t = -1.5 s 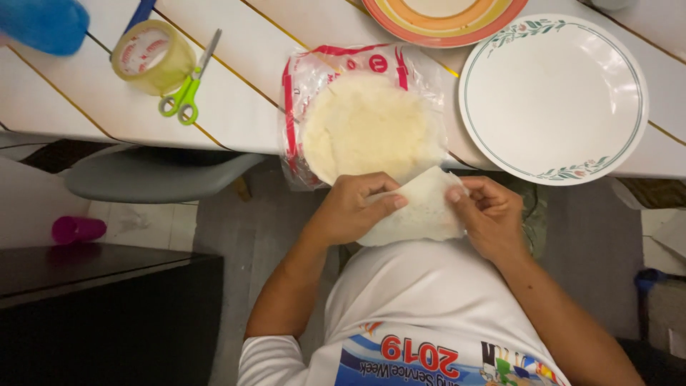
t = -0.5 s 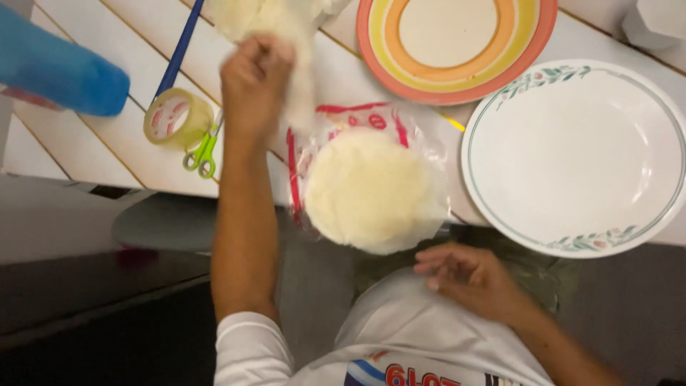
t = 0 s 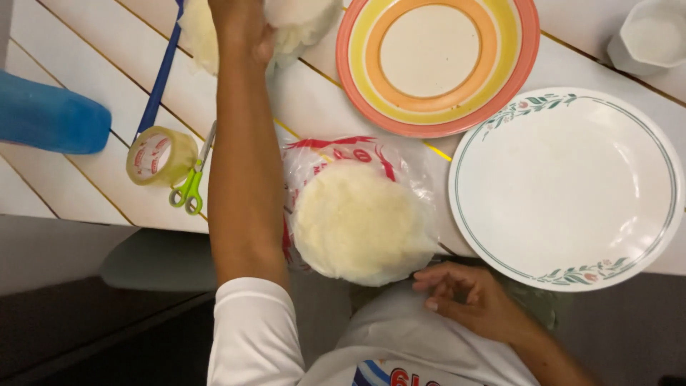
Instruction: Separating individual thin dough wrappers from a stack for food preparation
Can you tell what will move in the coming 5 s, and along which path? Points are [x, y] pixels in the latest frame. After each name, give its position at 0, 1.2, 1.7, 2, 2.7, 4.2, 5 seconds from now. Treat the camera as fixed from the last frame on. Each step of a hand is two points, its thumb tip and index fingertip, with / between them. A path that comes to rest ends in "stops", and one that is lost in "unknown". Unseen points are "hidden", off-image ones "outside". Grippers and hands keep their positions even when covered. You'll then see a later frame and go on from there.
thin pale dough wrapper: [377, 233] [370, 236] [364, 241] [367, 247] [378, 241] [380, 243] [384, 245]
left hand: outside [374, 292]/[375, 268] [350, 291]/[351, 284] [351, 299]/[353, 297] [384, 315]/[375, 307] [400, 312]/[396, 310] [376, 324]/[375, 321]
right hand: [427, 302]/[417, 280] [423, 292]/[430, 267] [416, 304]/[420, 279] [427, 288]/[416, 275] [421, 291]/[423, 264] [415, 297]/[415, 277] [426, 288]/[429, 273]

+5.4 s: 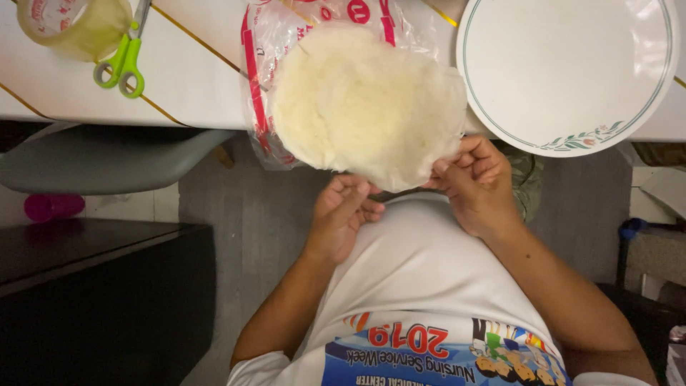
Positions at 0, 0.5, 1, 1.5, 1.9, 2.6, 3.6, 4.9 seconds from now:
thin pale dough wrapper: [399, 123] [390, 132] [386, 132] [383, 131] [384, 133] [382, 132] [381, 130] [366, 134]
left hand: [363, 185]/[362, 183] [358, 183]/[355, 183] [361, 185]/[352, 174] [373, 191]/[358, 169] [389, 202]/[364, 169] [386, 200]/[363, 174] [386, 198]/[364, 173] [375, 201]/[348, 172]
right hand: [441, 162]/[449, 151] [433, 177]/[442, 164] [431, 176]/[428, 174] [424, 180]/[423, 178] [422, 183]/[421, 177] [419, 190]/[443, 159] [395, 191]/[393, 187] [377, 195]/[372, 192]

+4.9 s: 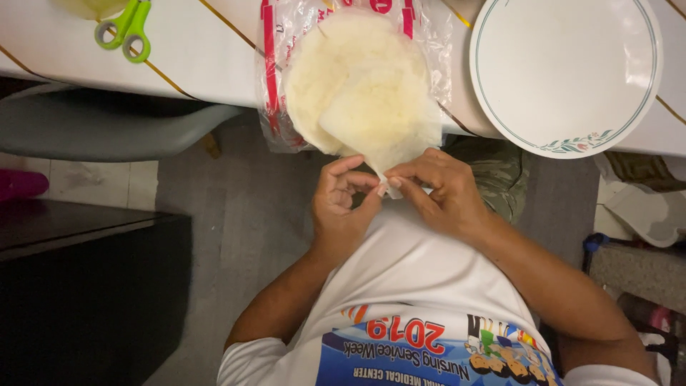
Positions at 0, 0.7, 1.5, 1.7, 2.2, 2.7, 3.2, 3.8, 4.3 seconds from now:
thin pale dough wrapper: [384, 119] [378, 119] [379, 119] [379, 119] [379, 120] [379, 120] [380, 120] [383, 122] [376, 144]
left hand: [385, 187]/[360, 157] [379, 186]/[351, 156] [377, 189]/[348, 158] [380, 192]/[344, 157] [372, 188]/[338, 155] [372, 188]/[343, 156] [372, 190]/[344, 156] [375, 191]/[349, 156] [360, 199]/[330, 174]
right hand: [391, 178]/[386, 176] [387, 175]/[381, 171] [389, 180]/[389, 176] [386, 184]/[386, 179] [386, 181]/[382, 180] [381, 183]/[378, 173] [391, 174]/[382, 174] [391, 174]/[386, 177] [386, 203]/[383, 197]

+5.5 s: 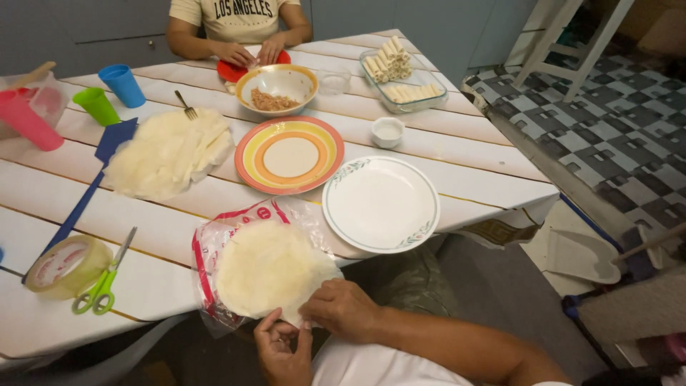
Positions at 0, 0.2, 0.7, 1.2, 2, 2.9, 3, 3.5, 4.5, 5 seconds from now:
thin pale dough wrapper: [297, 279] [297, 278] [293, 283] [286, 277] [283, 281] [293, 280] [293, 279] [295, 280] [287, 282] [284, 304]
left hand: [305, 323]/[279, 309] [305, 323]/[278, 310] [301, 325]/[277, 311] [305, 328]/[285, 313] [293, 323]/[266, 313] [306, 320]/[278, 311] [305, 320]/[277, 310] [304, 320]/[274, 313] [303, 322]/[279, 315] [279, 307]/[269, 305]
right hand: [303, 316]/[305, 313] [307, 310]/[305, 308] [302, 313]/[298, 308] [297, 320]/[295, 320] [296, 314]/[296, 313] [306, 311]/[302, 310] [305, 310]/[303, 309] [305, 312]/[305, 307] [303, 316]/[298, 311] [296, 299]/[290, 299]

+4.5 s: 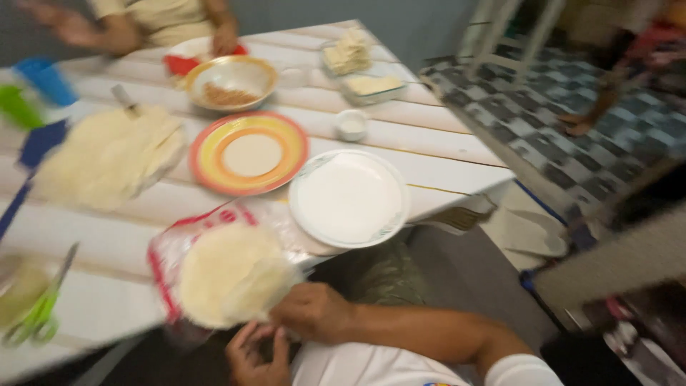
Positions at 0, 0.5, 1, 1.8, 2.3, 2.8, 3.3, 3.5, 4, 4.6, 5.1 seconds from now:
thin pale dough wrapper: [260, 289] [259, 311] [244, 333] [288, 325] [230, 377] [249, 357] [257, 275] [256, 277] [253, 276] [249, 270] [250, 267]
left hand: [280, 329]/[254, 324] [254, 315]/[243, 314] [233, 338]/[210, 337] [265, 321]/[252, 322] [223, 369]/[194, 354] [246, 351]/[230, 308] [231, 285]/[199, 276] [230, 293]/[202, 285] [246, 313]/[210, 293] [256, 316]/[211, 297] [260, 310]/[219, 293]
right hand: [280, 324]/[275, 318] [271, 306]/[265, 306] [257, 316]/[251, 313] [294, 318]/[287, 314] [293, 326]/[285, 322] [294, 314]/[286, 308] [298, 283]/[296, 263] [286, 300]/[283, 277] [268, 314]/[267, 299] [265, 315]/[260, 298] [270, 306]/[264, 293]

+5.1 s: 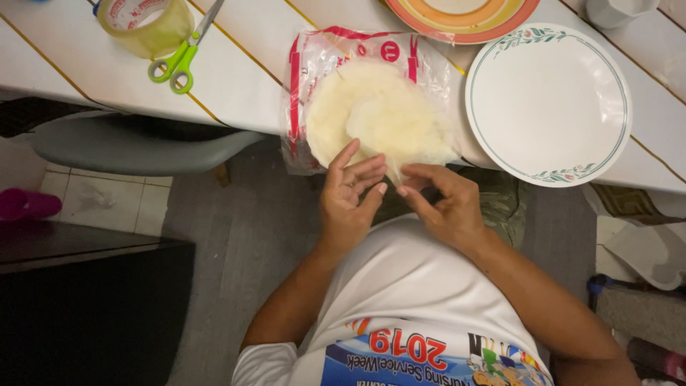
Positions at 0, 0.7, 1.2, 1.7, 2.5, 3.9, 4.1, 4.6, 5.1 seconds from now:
thin pale dough wrapper: [402, 133] [408, 139] [406, 137] [406, 137] [406, 136] [414, 134] [414, 133] [413, 136] [416, 144]
left hand: [386, 185]/[353, 142] [381, 184]/[352, 155] [387, 188]/[356, 157] [385, 187]/[355, 155] [384, 184]/[355, 152] [393, 184]/[379, 153] [395, 186]/[367, 151] [382, 180]/[367, 161] [384, 185]/[367, 164]

